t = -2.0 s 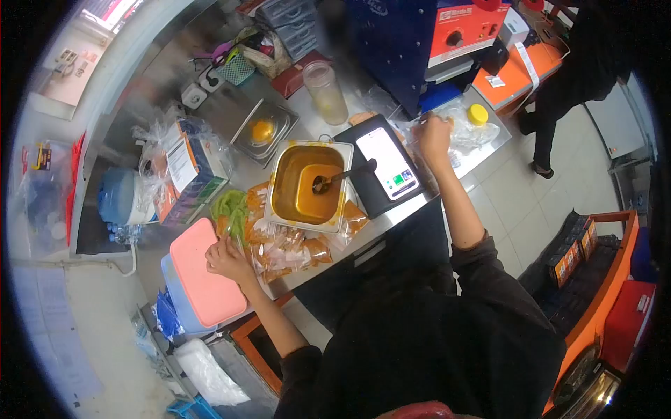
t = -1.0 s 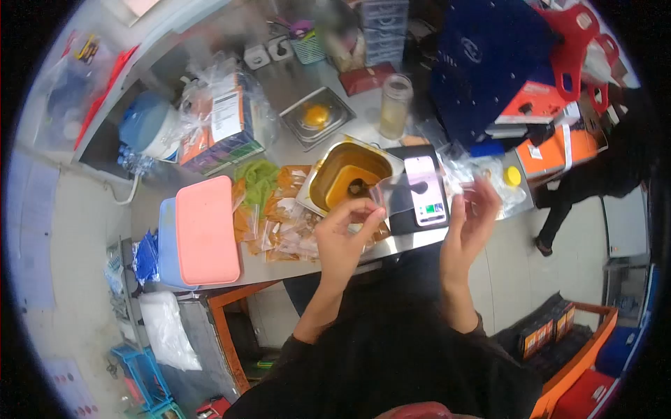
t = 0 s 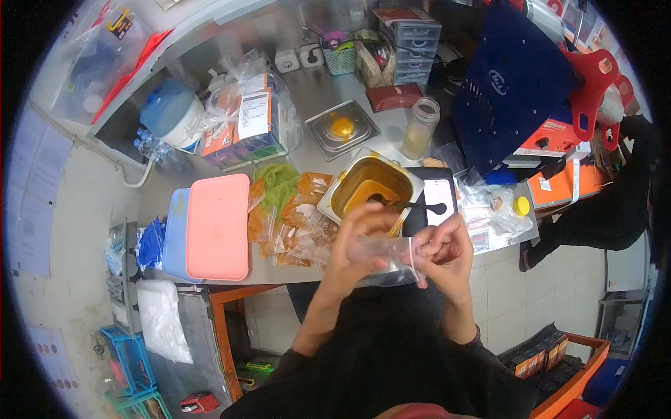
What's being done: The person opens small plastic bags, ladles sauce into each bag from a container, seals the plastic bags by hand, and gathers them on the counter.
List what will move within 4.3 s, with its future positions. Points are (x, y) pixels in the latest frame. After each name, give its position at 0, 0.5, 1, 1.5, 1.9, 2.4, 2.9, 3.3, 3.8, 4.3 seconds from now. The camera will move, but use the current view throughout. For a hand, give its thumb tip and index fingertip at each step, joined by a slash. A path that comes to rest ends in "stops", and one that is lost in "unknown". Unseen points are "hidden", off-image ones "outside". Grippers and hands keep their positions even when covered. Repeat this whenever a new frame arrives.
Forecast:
black ladle: (404, 204) (404, 204) (401, 203) (382, 220) (398, 217) (417, 211) (406, 216) (407, 209) (391, 208) (397, 216)
square steel sauce pan: (370, 189) (370, 189) (370, 189) (373, 196) (382, 198) (392, 198) (394, 197) (376, 200) (369, 207) (379, 206)
small clear zip bag: (384, 260) (382, 259) (300, 236) (329, 219) (345, 215) (365, 206) (374, 189) (324, 200) (346, 196) (363, 198)
left hand: (385, 247)/(380, 230) (379, 276)/(386, 239) (297, 238)/(308, 214) (323, 200)/(338, 188) (343, 210)/(363, 197) (372, 190)/(384, 190) (371, 162)/(384, 173) (317, 170)/(344, 177) (339, 168)/(359, 183) (368, 168)/(380, 186)
right hand: (414, 257)/(418, 238) (387, 269)/(387, 251) (423, 202)/(421, 196) (405, 220)/(399, 219) (432, 235)/(423, 226) (453, 222)/(444, 220) (451, 210)/(439, 213) (461, 207)/(450, 207) (441, 218)/(430, 214) (433, 223)/(428, 218)

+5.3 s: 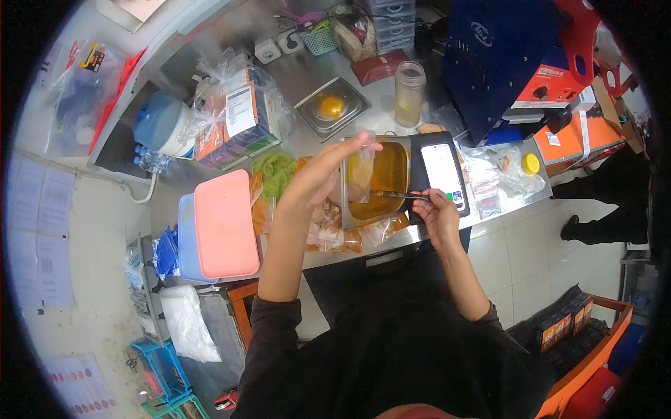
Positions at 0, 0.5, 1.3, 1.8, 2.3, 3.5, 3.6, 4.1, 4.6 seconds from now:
black ladle: (388, 194) (405, 176) (422, 133) (407, 145) (403, 144) (402, 139) (407, 147) (393, 187) (386, 176)
small clear zip bag: (361, 170) (308, 165) (342, 178) (351, 185) (347, 181) (333, 180) (317, 194) (294, 223) (304, 204)
left hand: (360, 136)/(377, 150) (295, 135)/(322, 139) (361, 186)/(340, 145) (369, 192)/(357, 157) (365, 190)/(349, 151) (355, 195)/(332, 151) (333, 205)/(317, 163) (266, 229)/(293, 192) (296, 211)/(289, 200)
right hand: (433, 189)/(425, 192) (465, 176)/(457, 176) (496, 117)/(485, 121) (484, 123)/(471, 129) (502, 132)/(483, 135) (484, 166)/(469, 164) (479, 170)/(463, 170) (414, 193)/(418, 174) (327, 203)/(331, 174)

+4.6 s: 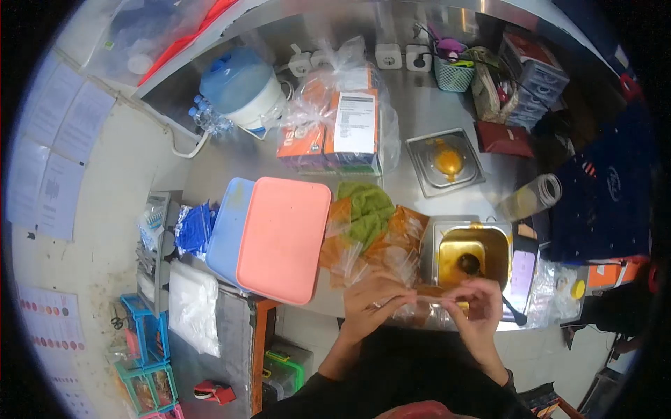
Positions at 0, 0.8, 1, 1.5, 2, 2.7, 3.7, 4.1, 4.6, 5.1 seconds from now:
small clear zip bag: (423, 299) (418, 266) (420, 267) (419, 272) (415, 279) (407, 289) (403, 289) (356, 210) (354, 195) (344, 203)
left hand: (410, 301)/(411, 289) (403, 254)/(404, 242) (416, 253)/(418, 240) (414, 263)/(416, 251) (412, 269)/(413, 259) (401, 283)/(402, 272) (381, 271)/(385, 275) (337, 204)/(342, 207) (361, 218)/(361, 213) (349, 230)/(345, 223)
right hand: (443, 304)/(464, 283) (428, 256)/(458, 214) (432, 256)/(462, 210) (426, 266)/(451, 219) (421, 272)/(450, 225) (412, 285)/(429, 248) (416, 286)/(444, 252) (510, 293)/(536, 277) (571, 326)/(573, 323) (536, 288)/(546, 276)

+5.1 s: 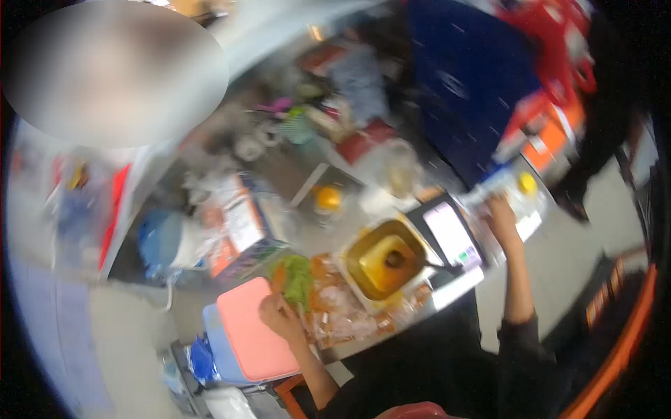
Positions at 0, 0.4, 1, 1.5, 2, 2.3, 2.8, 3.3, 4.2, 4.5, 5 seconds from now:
black ladle: (421, 263) (421, 263) (421, 263) (421, 263) (421, 263) (421, 263) (421, 263) (421, 263) (408, 263) (414, 256) (410, 273)
small clear zip bag: hidden (496, 195) (362, 296) (359, 302) (362, 310) (367, 298) (375, 302) (381, 314) (338, 294) (340, 275) (363, 273)
left hand: (283, 298)/(278, 295) (288, 298)/(282, 295) (349, 305)/(345, 294) (340, 296)/(331, 292) (359, 310)/(348, 302) (359, 301)/(355, 295) (357, 307)/(332, 286) (373, 320)/(358, 298) (324, 284)/(327, 266) (329, 270)/(347, 250) (356, 274)/(375, 251)
right hand: (483, 221)/(484, 205) (498, 200)/(499, 200) (373, 293)/(370, 288) (373, 304)/(369, 298) (365, 309)/(365, 299) (366, 301)/(371, 295) (382, 302)/(390, 283) (400, 315)/(392, 304) (432, 271)/(432, 264) (434, 262)/(429, 262) (443, 278)/(440, 276)

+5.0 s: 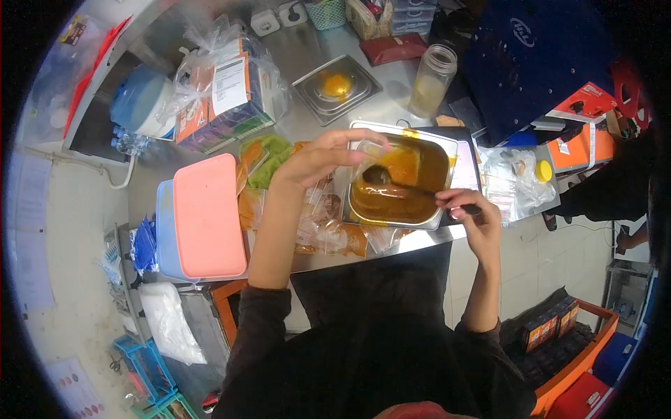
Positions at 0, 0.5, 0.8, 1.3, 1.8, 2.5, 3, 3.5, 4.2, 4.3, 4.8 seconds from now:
black ladle: (413, 190) (421, 197) (358, 180) (399, 168) (427, 162) (437, 168) (425, 201) (415, 186) (465, 144) (460, 129) (437, 140)
square steel sauce pan: (398, 177) (395, 174) (375, 173) (381, 175) (393, 174) (396, 177) (399, 183) (390, 177) (375, 165) stops
small clear zip bag: (367, 159) (367, 157) (353, 164) (384, 164) (401, 160) (409, 167) (417, 178) (378, 158) (337, 117) (352, 129) (372, 166)
left hand: (362, 154)/(387, 142) (387, 151)/(401, 145) (378, 154)/(391, 150) (417, 159)/(418, 154) (432, 154)/(426, 154) (432, 166)/(429, 159) (446, 166)/(438, 160) (401, 144)/(401, 148) (355, 145)/(339, 86) (368, 157)/(348, 100) (392, 183)/(371, 134)
right hand: (452, 210)/(450, 206) (486, 200)/(484, 202) (435, 180)/(437, 180) (464, 169)/(465, 172) (487, 173)/(485, 175) (483, 176)/(483, 179) (467, 198)/(464, 201) (463, 186)/(456, 187) (546, 166)/(532, 161) (551, 152)/(537, 147) (548, 156)/(527, 153)

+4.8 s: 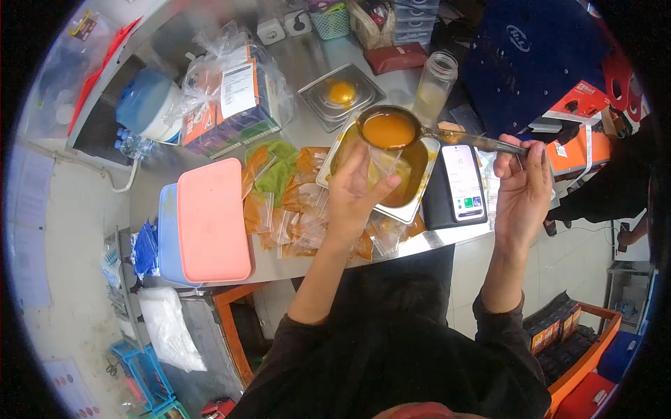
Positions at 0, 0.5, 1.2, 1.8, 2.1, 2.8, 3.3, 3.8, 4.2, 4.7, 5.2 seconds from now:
black ladle: (445, 135) (445, 145) (422, 190) (424, 152) (404, 188) stops
small clear zip bag: (382, 164) (371, 162) (341, 181) (319, 184) (320, 194) (398, 247) (394, 251) (405, 264) (493, 126) (461, 93) (461, 93)
left hand: (401, 180)/(379, 135) (399, 180)/(377, 134) (379, 174)/(357, 122) (298, 192)/(305, 143) (271, 186)/(310, 153) (369, 252)/(365, 244) (387, 253)/(389, 243) (374, 251)/(378, 249) (348, 261)/(348, 247) (365, 265)/(368, 244) (377, 260)/(384, 239)
right hand: (546, 149)/(526, 148) (563, 181)/(545, 167) (519, 288)/(527, 253) (499, 175)/(485, 172) (451, 179)/(475, 163) (411, 250)/(462, 194) (403, 254)/(465, 187) (414, 263)/(428, 217) (498, 119)/(499, 106) (380, 261)/(388, 245) (402, 249)/(403, 236)

